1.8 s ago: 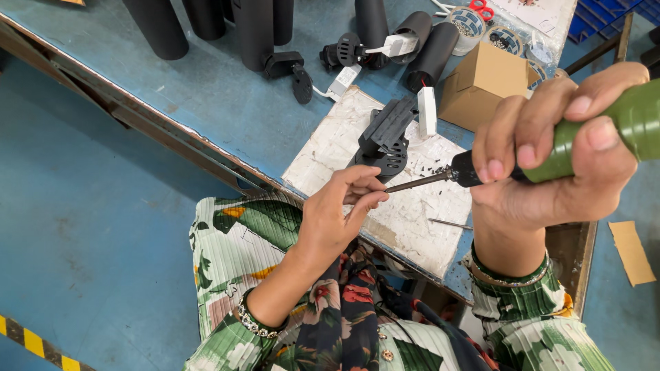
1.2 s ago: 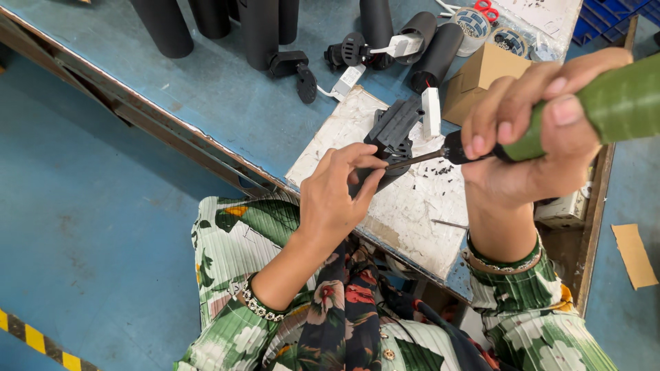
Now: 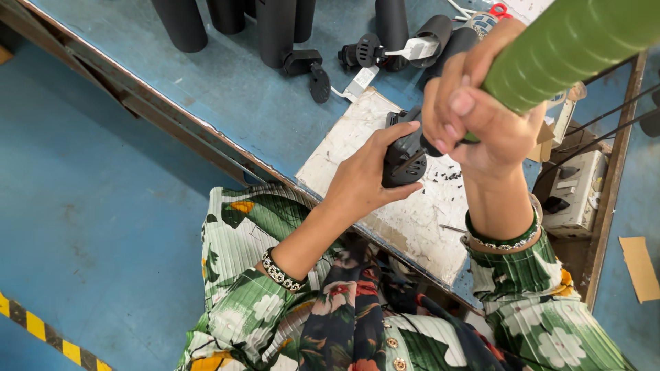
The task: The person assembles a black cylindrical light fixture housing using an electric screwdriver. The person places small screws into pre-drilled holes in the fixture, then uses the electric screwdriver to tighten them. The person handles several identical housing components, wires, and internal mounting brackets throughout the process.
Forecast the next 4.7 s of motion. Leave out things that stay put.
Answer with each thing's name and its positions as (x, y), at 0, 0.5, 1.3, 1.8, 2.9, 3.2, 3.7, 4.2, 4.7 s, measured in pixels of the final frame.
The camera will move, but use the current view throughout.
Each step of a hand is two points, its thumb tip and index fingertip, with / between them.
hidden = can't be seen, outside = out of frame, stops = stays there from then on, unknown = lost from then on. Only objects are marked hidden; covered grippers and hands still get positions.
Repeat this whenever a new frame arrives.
green electric screwdriver: (526, 72) (524, 92) (610, 84) (607, 86) (550, 52) (546, 48) (613, 88) (623, 182) outside
black cylindrical light fixture with bracket: (404, 157) (405, 161) (401, 158) (402, 158) (403, 154) (402, 155) (395, 157) (242, 29) outside
left hand: (419, 189)/(409, 122) (420, 188)/(410, 124) (412, 188)/(400, 126) (413, 188)/(400, 126) (414, 183)/(407, 123) (414, 183)/(407, 123) (400, 189)/(372, 132) (276, 68)/(222, 24) (260, 27)/outside
right hand: (460, 92)/(480, 80) (456, 115)/(477, 95) (570, 75)/(577, 83) (565, 78)/(572, 84) (517, 103)/(523, 82) (512, 100)/(521, 78) (623, 70)/(620, 56) (632, 174)/(633, 158) (641, 189)/(650, 179)

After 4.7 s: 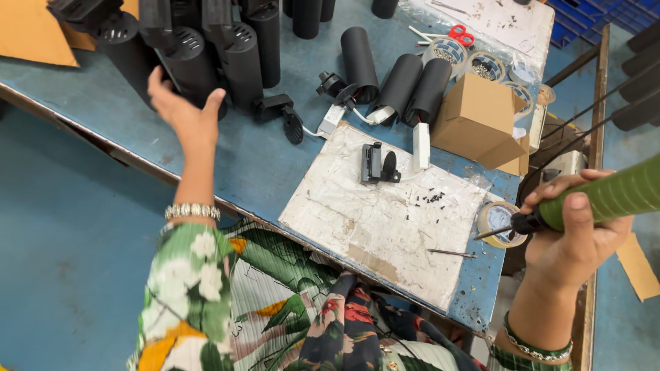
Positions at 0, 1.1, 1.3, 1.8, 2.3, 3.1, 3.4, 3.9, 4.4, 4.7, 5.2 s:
green electric screwdriver: (588, 204) outside (651, 166) (628, 178) (604, 179) (582, 168) stops
black cylindrical light fixture with bracket: (191, 67) (200, 80) stops
black cylindrical housing: (428, 91) (423, 88) (406, 88) (384, 132) (367, 210) (370, 198) (367, 200) (375, 195) (378, 202) stops
black end cap with mounting bracket: (379, 166) (379, 166) (379, 162) (355, 223) (369, 273) (440, 287) (401, 222) (373, 217) (342, 218) (339, 217) (343, 182)
white LED driver box: (421, 146) (421, 146) (417, 118) (409, 142) (394, 215) (410, 196) (401, 171) (385, 178) (379, 188) (377, 187) (384, 194)
left hand: (221, 87)/(156, 67) (423, 111)/(429, 110) (421, 85)/(432, 82) (404, 102)/(413, 100) (374, 183)/(391, 176) (370, 201)/(383, 158) (369, 219)/(377, 149) (394, 247)/(387, 211) (364, 246)/(325, 199) (336, 240)/(321, 214) (333, 188)/(349, 167)
right hand: (571, 201)/(581, 189) (619, 159)/(625, 157) (605, 151)/(606, 156) (588, 154)/(588, 160) (508, 222)/(573, 221) (414, 218)/(430, 189) (412, 182)/(407, 154) (399, 187)/(380, 160) (398, 189)/(383, 169) (388, 207)/(387, 188) (384, 210)/(393, 194)

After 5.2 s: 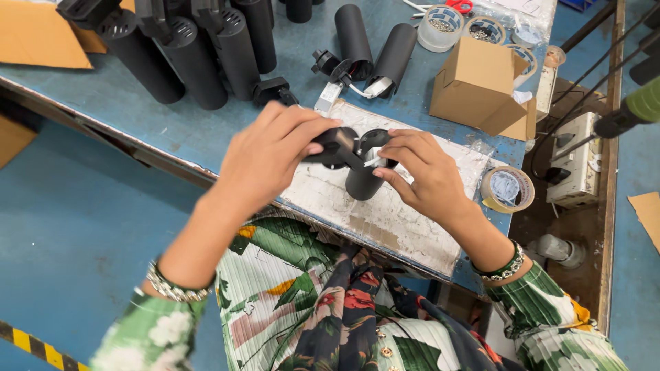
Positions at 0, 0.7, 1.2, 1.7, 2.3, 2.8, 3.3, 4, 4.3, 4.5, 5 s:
black cylindrical housing: (368, 168) (370, 166) (370, 163) (370, 151) (369, 149) (367, 149) (364, 149) (367, 149) (359, 153) stops
black end cap with mounting bracket: (332, 147) (395, 110) (383, 111) (377, 115) (373, 117) (370, 117) (373, 118) (371, 125) (365, 124) (365, 125) (371, 125)
left hand: (319, 151)/(333, 127) (368, 112)/(381, 120) (376, 169)/(362, 116) (393, 170)/(364, 127) (395, 166)/(362, 127) (392, 165)/(359, 123) (389, 164)/(360, 124) (392, 169)/(361, 123) (390, 170)/(364, 130) stops
right hand: (375, 173)/(383, 155) (381, 151)/(381, 84) (372, 133)/(381, 91) (365, 137)/(369, 99) (364, 142)/(360, 104) (363, 142)/(354, 108) (372, 139)/(365, 105) (367, 149)/(358, 117) (358, 146)/(351, 117) (359, 145)/(355, 116) (369, 152)/(365, 123)

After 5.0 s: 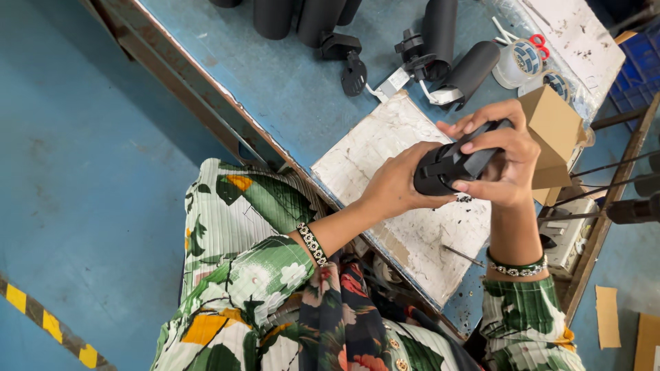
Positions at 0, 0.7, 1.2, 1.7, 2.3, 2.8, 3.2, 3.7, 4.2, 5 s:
black cylindrical housing: (436, 173) (438, 176) (438, 173) (445, 185) (488, 196) (487, 185) (474, 186) (463, 183) stops
black end cap with mounting bracket: (472, 153) (467, 156) (461, 153) (475, 167) (503, 170) (496, 166) (481, 171) (468, 167) (475, 168) (479, 166)
small black screw: hidden hidden hidden hidden hidden hidden hidden hidden (492, 210) (470, 197)
left hand: (451, 200)/(441, 150) (454, 200)/(442, 151) (451, 197)/(440, 146) (457, 196)/(447, 107) (545, 162)/(537, 120) (478, 219)/(516, 159) (468, 215)/(504, 159) (464, 211)/(490, 152) (469, 213)/(497, 153) (464, 211)/(502, 149)
right hand: (454, 178)/(466, 147) (455, 183)/(465, 152) (468, 183)/(458, 141) (470, 189)/(461, 162) (464, 177)/(477, 169) (481, 198)/(500, 182) (497, 229)/(497, 217) (496, 223)/(498, 215) (492, 218)/(496, 208) (471, 202)/(481, 195)

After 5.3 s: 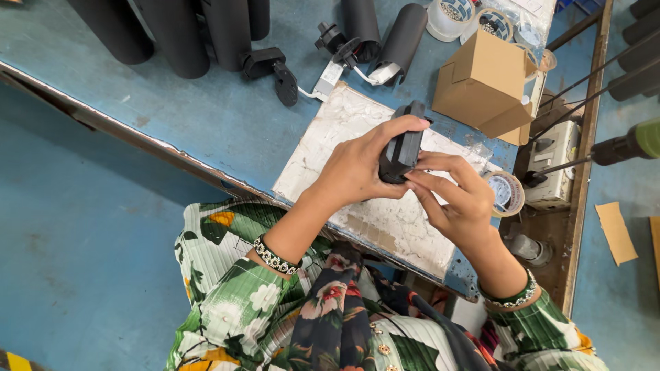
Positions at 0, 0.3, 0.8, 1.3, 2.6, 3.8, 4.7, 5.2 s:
green electric screwdriver: (641, 141) (641, 141) (641, 141) outside (628, 128) (569, 77) outside outside
left hand: (407, 190)/(417, 122) (408, 191)/(417, 121) (407, 192)/(415, 120) (415, 189)/(418, 125) (412, 183)/(417, 116) (410, 175)/(416, 112) (408, 184)/(408, 116) (406, 186)/(403, 119)
right hand: (411, 184)/(411, 174) (407, 183)/(411, 173) (405, 183)/(412, 175) outside outside/(633, 97) (543, 122)/(564, 81) (630, 160)/outside (436, 178)/(436, 169)

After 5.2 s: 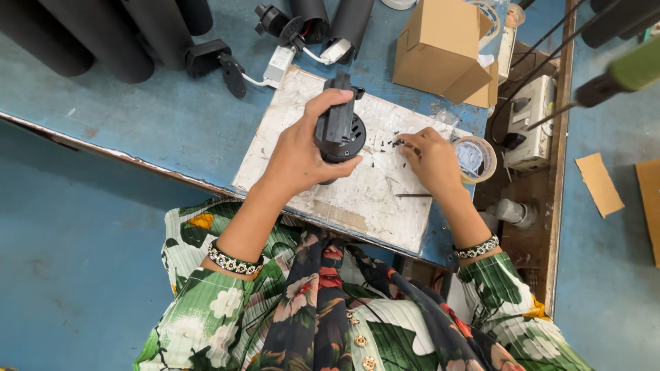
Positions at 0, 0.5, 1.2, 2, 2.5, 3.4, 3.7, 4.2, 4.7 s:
green electric screwdriver: (631, 70) (631, 70) (631, 70) (631, 70) (631, 70) (569, 32) (552, 32) (527, 41) (530, 39)
small black screw: (398, 141) (389, 141) (359, 119) (357, 120) hidden hidden hidden hidden hidden
right hand: (402, 150)/(400, 141) (394, 142)/(395, 138) (366, 119)/(363, 110) (365, 124)/(360, 114) (391, 108)/(392, 99) outside outside outside outside/(566, 1)

